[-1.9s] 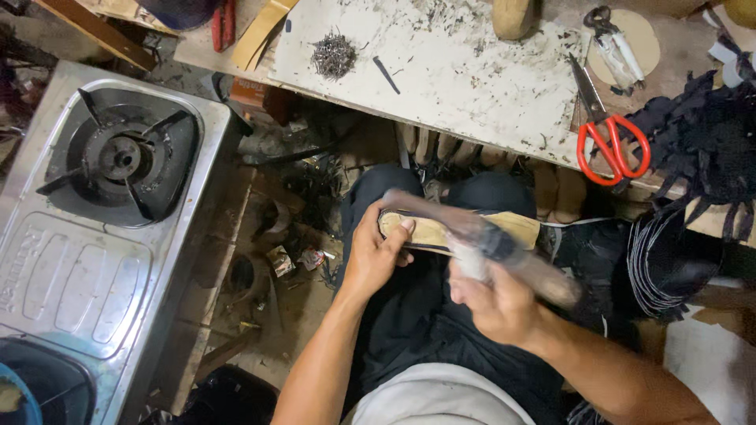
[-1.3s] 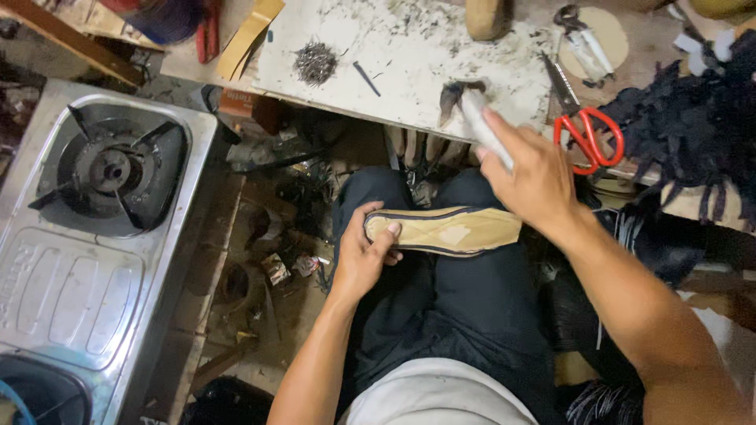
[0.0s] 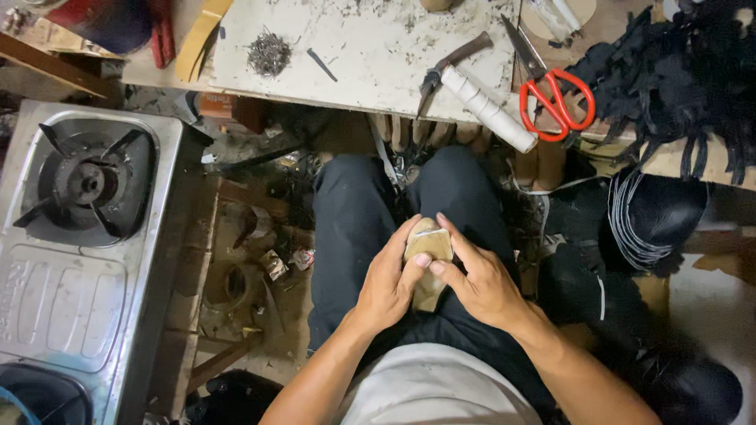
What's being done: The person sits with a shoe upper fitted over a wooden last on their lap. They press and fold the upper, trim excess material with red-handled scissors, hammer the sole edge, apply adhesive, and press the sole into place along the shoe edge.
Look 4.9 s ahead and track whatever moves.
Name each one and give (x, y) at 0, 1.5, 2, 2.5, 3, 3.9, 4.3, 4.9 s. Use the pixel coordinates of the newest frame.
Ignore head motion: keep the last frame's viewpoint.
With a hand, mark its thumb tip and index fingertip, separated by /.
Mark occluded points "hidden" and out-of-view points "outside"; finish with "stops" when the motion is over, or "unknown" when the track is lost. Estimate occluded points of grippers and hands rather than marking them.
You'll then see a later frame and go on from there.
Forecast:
small metal nail: hidden hidden hidden (294, 43) (307, 46) (488, 207) (486, 210) (445, 230)
left hand: (426, 256)/(418, 217) (411, 223)/(414, 212) (414, 222)/(416, 212) (418, 221)/(420, 213) (418, 219)/(422, 212) (437, 213)/(428, 202) (434, 223)/(431, 212) (440, 231)/(436, 209)
right hand: (435, 264)/(441, 214) (416, 179)/(419, 161) (296, 36)/(293, 31) (285, 45)/(295, 48) (303, 19)/(310, 27) (497, 209)/(490, 205) (500, 212)/(488, 209) (457, 226)/(451, 225)

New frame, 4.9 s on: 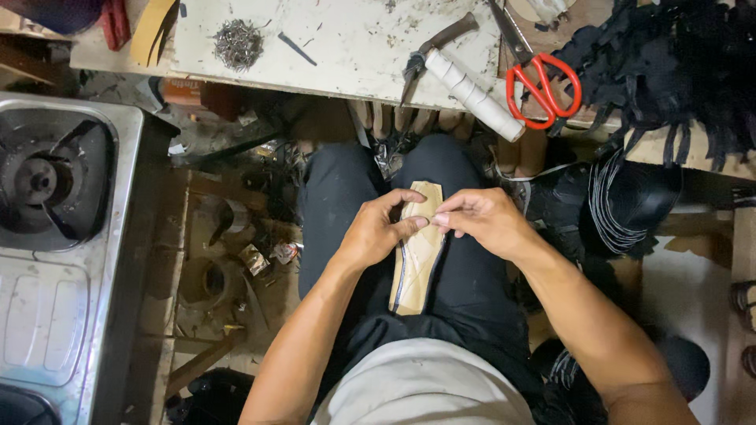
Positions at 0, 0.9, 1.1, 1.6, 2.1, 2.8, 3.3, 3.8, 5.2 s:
hammer with white-wrapped handle: (457, 83) (457, 83) (451, 75) (471, 244) (511, 277) (478, 232) (426, 94) (435, 103) (435, 103)
red-handled scissors: (532, 68) (532, 68) (532, 68) (532, 68) (532, 68) (532, 68) (532, 68) (526, 66) (441, 310)
wooden shoe last with tan insole attached: (417, 250) (419, 249) (420, 248) (417, 249) (417, 250) (416, 248) (402, 250) (372, 272) (389, 332)
left hand: (426, 223)/(422, 200) (423, 222)/(422, 219) (422, 222)/(420, 218) (423, 223)/(418, 222) (427, 239)/(418, 212) (431, 237)/(412, 199) (408, 244)/(382, 185) (352, 231)/(356, 221) (353, 277)/(368, 256)
right hand: (444, 217)/(437, 216) (460, 139)/(467, 124) (465, 117)/(465, 79) (481, 281)/(484, 258) (496, 292)/(496, 271) (481, 253)/(480, 215) (437, 128)/(442, 98) (533, 98)/(546, 64) (432, 324)/(443, 300)

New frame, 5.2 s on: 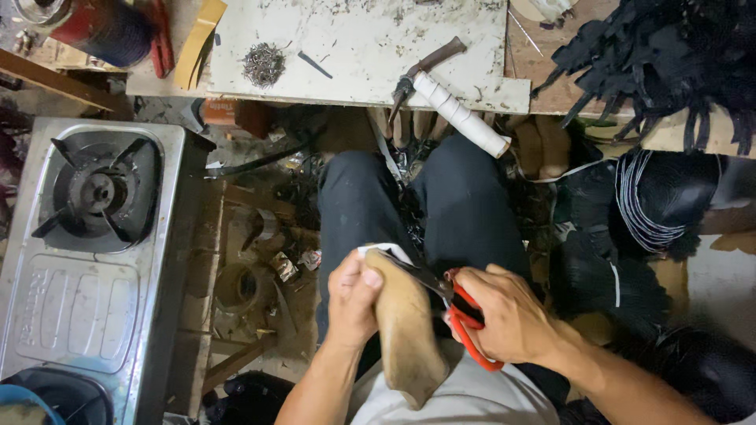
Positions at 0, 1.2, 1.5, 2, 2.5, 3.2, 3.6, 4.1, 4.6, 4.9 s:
red-handled scissors: (455, 301) (528, 191) (479, 238) (456, 277) (465, 294) (449, 282) (467, 290) (451, 257) (526, 118) (526, 80)
wooden shoe last with tan insole attached: (405, 325) (429, 277) (332, 225) (315, 234) (299, 262) (308, 237) (281, 227) (298, 219) (306, 180) (342, 217)
left hand: (370, 271)/(385, 253) (382, 231)/(408, 194) (415, 248)/(411, 223) (389, 255)/(386, 229) (388, 284)/(380, 256) (378, 260)/(377, 233) (360, 254)/(351, 228) (385, 258)/(379, 234) (383, 222)/(376, 206) (376, 204)/(364, 183)
right hand: (448, 318)/(458, 293) (486, 217)/(482, 219) (442, 259)/(441, 243) (446, 295)/(457, 260) (463, 307)/(484, 302) (441, 302)/(451, 275) (459, 321)/(468, 302) (441, 279)/(457, 264) (512, 142)/(542, 148) (521, 101)/(551, 90)

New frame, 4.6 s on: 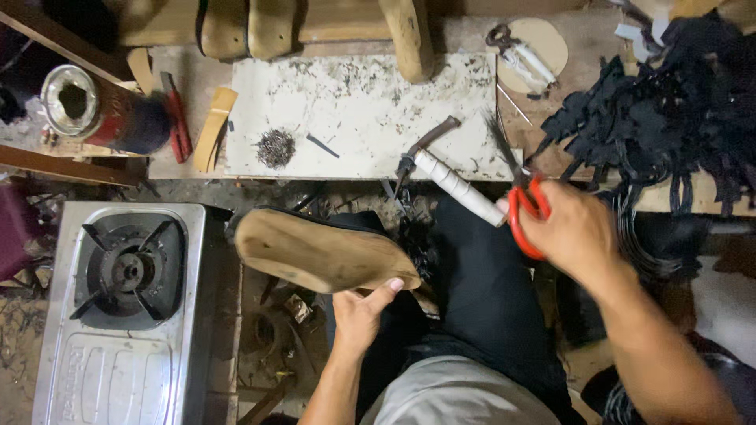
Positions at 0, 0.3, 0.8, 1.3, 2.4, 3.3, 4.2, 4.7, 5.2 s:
red-handled scissors: (522, 189) (519, 144) stops
wooden shoe last with tan insole attached: (321, 253) (357, 282) (405, 269) (341, 73) (316, 28) stops
wooden shoe last: (408, 38) (408, 38) (408, 38) (408, 38) (425, 55) (397, 233) (397, 258) (439, 257) (440, 259)
tan insole with black edge: hidden hidden hidden hidden hidden outside (486, 255) (435, 254) (435, 255)
left hand: (396, 284)/(388, 267) (387, 265)/(374, 245) (371, 227)/(366, 211) (385, 242)/(378, 224) (380, 229)/(373, 212) (369, 268)/(396, 228) (384, 284)/(373, 239) (390, 288)/(373, 246) (393, 289)/(370, 246)
right hand: (511, 203)/(539, 207) (516, 159)/(543, 145) (429, 268)/(411, 208) (349, 96)/(359, 6) (428, 35)/outside (746, 353)/outside (453, 290)/(450, 273) (413, 277)/(406, 260) (415, 278)/(407, 261)

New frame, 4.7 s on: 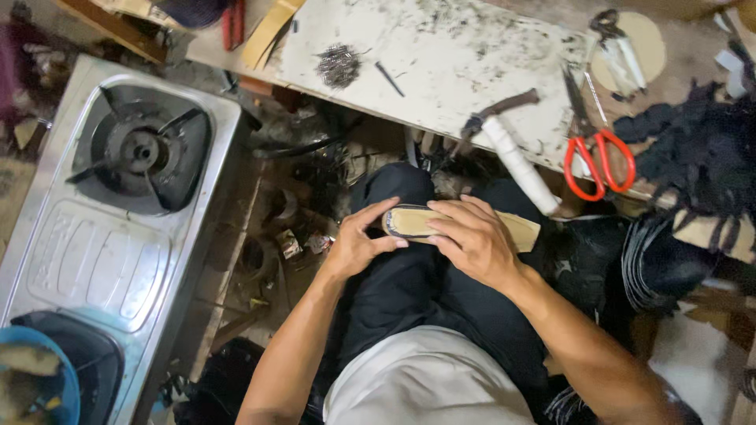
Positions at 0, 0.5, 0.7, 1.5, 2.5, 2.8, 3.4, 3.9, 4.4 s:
wooden shoe last: (455, 231) (454, 232) (459, 237) (438, 232) (459, 229) stops
tan insole with black edge: (461, 227) (461, 227) (463, 230) (439, 253) (462, 225) stops
left hand: (403, 246)/(397, 201) (407, 248)/(396, 200) (420, 232)/(404, 200) (378, 249)/(368, 222) (418, 221)/(410, 203) (424, 214)/(416, 197) stops
right hand: (433, 241)/(431, 224) (435, 243)/(432, 225) (432, 243)/(427, 225) (502, 265)/(510, 244) (509, 220)/(513, 203) (397, 98)/(397, 90) (333, 73)/(334, 65) (341, 52)/(340, 47) (345, 56)/(340, 40)

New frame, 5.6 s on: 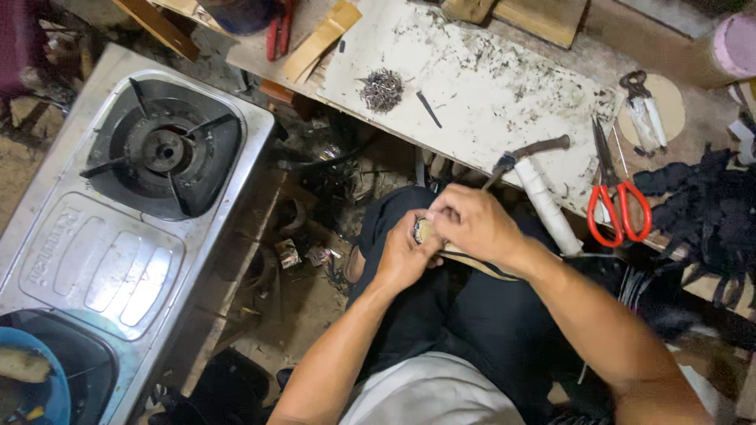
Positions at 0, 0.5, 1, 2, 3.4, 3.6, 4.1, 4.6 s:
hammer with white-wrapped handle: (536, 191) (536, 191) (536, 191) (536, 191) (475, 268) (460, 266) (486, 285) (499, 346)
wooden shoe last: (475, 262) (499, 256) (501, 257) (503, 260) (482, 253) (480, 252) (480, 254) (491, 259)
tan insole with black edge: (478, 260) (504, 250) (506, 251) (506, 254) (488, 248) (483, 247) (482, 248) (491, 273)
small metal nail: (426, 217) (425, 228) (427, 228) (426, 235) hidden hidden hidden hidden
left hand: (442, 234)/(435, 218) (439, 234)/(437, 219) (439, 234)/(436, 219) (436, 242)/(433, 220) (430, 238)/(427, 217) (428, 239)/(425, 215) (431, 238)/(424, 218) (434, 269)/(424, 245)
right hand: (430, 216)/(436, 213) (429, 231)/(436, 227) (430, 232)/(436, 228) (426, 240)/(429, 233) (470, 293)/(469, 269) (455, 286)/(456, 258) (476, 307)/(489, 272) (516, 346)/(539, 313)

